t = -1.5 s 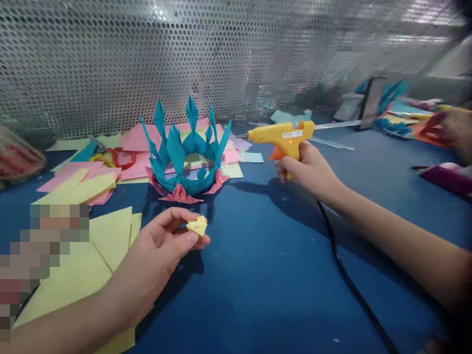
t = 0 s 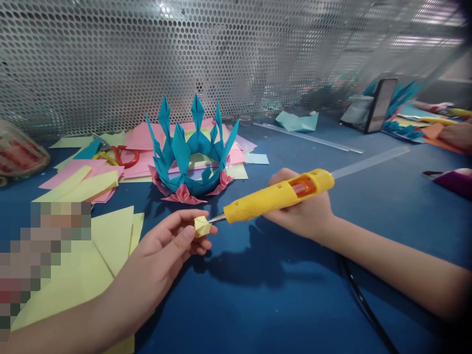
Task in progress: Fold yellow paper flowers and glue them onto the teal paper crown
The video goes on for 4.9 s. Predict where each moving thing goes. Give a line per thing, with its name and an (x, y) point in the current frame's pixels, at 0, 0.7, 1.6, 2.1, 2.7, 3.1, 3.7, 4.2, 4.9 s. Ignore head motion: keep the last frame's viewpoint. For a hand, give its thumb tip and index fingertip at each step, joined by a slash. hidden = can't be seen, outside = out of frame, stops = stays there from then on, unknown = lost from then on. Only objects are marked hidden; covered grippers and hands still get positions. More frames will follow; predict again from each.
yellow hot glue gun: (284, 194) (282, 195) (283, 197) (287, 199) (286, 199) (285, 201) (287, 208) (289, 209) (292, 184)
left hand: (207, 221)/(209, 216) (206, 220)/(209, 216) (208, 224)/(202, 219) (208, 230)/(200, 227) (208, 226)/(202, 223) (209, 227)/(202, 224) stops
right hand: (258, 201)/(271, 199) (257, 201)/(272, 201) (257, 205)/(272, 200) (258, 204)/(273, 201) (259, 204)/(273, 202) (257, 206)/(272, 204) (258, 205)/(277, 207) (255, 206)/(278, 207) (265, 192)/(280, 190)

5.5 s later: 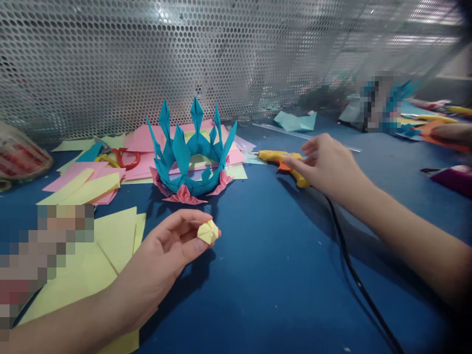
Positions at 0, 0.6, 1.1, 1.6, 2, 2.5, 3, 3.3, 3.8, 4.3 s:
yellow paper flower: (208, 232) (219, 252) (219, 250) (217, 239) (215, 238) (217, 241) (220, 195) (216, 196) (221, 193) (211, 191)
teal paper crown: (192, 165) (192, 165) (192, 165) (192, 165) (192, 165) (192, 165) (192, 165) (192, 165) (182, 166) (184, 171)
left hand: (212, 231)/(209, 222) (222, 254)/(217, 255) (225, 252)/(219, 249) (226, 246)/(220, 246) (229, 249)/(215, 249) (233, 255)/(219, 250) (164, 111)/(149, 76) (201, 152)/(201, 150) (230, 96)/(224, 139) (235, 116)/(227, 144)
right hand: (280, 164)/(298, 160) (246, 267)/(238, 287) (246, 257)/(241, 290) (241, 273)/(227, 283) (234, 268)/(223, 278) (233, 258)/(222, 268) (227, 202)/(229, 191) (220, 203)/(217, 191) (219, 196)/(223, 190) (212, 185)/(214, 192)

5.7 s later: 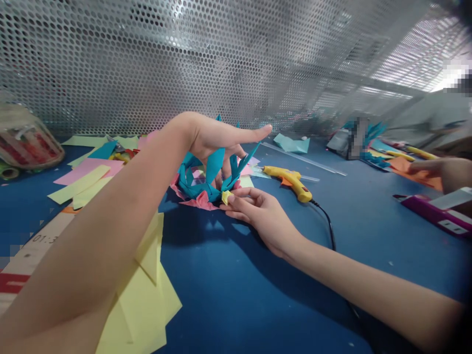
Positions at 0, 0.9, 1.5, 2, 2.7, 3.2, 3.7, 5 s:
left hand: (272, 145)/(241, 154) (277, 145)/(242, 157) (273, 141)/(238, 156) (275, 141)/(242, 159) (279, 144)/(241, 159) (276, 144)/(243, 161) (270, 145)/(240, 157) (272, 126)/(242, 150)
right hand: (223, 195)/(232, 197) (222, 196)/(228, 196) (222, 201)/(229, 195) (222, 204)/(231, 201) (223, 199)/(230, 202) (222, 201)/(228, 200) stops

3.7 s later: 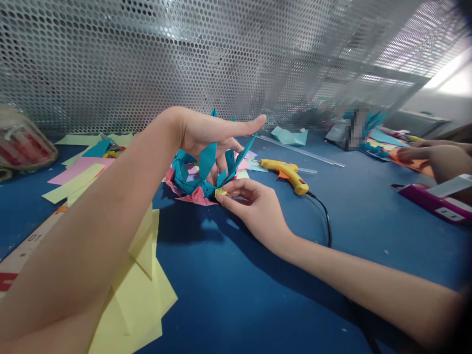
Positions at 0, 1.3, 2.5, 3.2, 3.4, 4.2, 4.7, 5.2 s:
left hand: (263, 138)/(236, 151) (264, 117)/(237, 144) (264, 110)/(230, 153) (266, 114)/(232, 154) (265, 114)/(233, 154) (261, 107)/(232, 151) stops
right hand: (217, 198)/(224, 196) (219, 198)/(226, 188) (222, 201)/(212, 199) stops

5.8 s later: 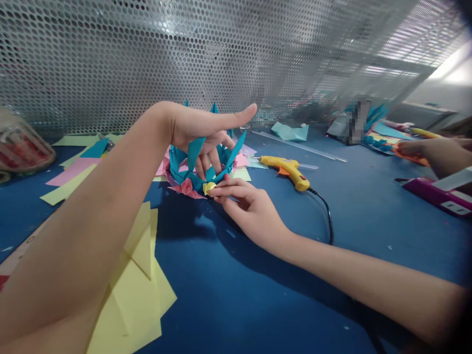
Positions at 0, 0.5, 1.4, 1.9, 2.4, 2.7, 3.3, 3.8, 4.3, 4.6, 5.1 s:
left hand: (258, 104)/(232, 151) (257, 105)/(231, 153) (258, 101)/(228, 147) (255, 115)/(228, 146) (259, 127)/(223, 154) (259, 130)/(224, 156) (259, 132)/(222, 163) (249, 138)/(224, 140) (255, 140)/(227, 147) (251, 145)/(228, 145) (256, 142)/(224, 156)
right hand: (222, 201)/(206, 197) (222, 201)/(206, 197) (224, 203)/(210, 198) (222, 201)/(219, 199) (213, 196)/(204, 192) stops

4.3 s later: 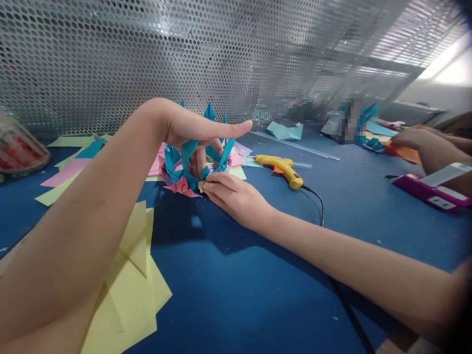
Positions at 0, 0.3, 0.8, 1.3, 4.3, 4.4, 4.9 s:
yellow paper flower: (201, 186) (201, 186) (201, 186) (201, 186) (220, 152) stops
teal paper crown: (196, 165) (197, 165) (196, 166) (196, 165) (188, 148) stops
yellow paper square: (134, 237) (134, 237) (134, 237) (134, 237) (161, 206) (181, 212) (217, 264)
left hand: (247, 139)/(222, 147) (243, 144)/(223, 145) (248, 141)/(219, 156) (248, 140)/(221, 144) (143, 215)/(139, 233) (148, 225)/(160, 237) (192, 298)/(212, 281)
right hand: (207, 192)/(200, 191) (207, 192)/(199, 191) (207, 192)/(198, 192) (207, 192)/(199, 189) (239, 165)/(237, 144) (247, 159)/(245, 139) (236, 308)/(222, 269)

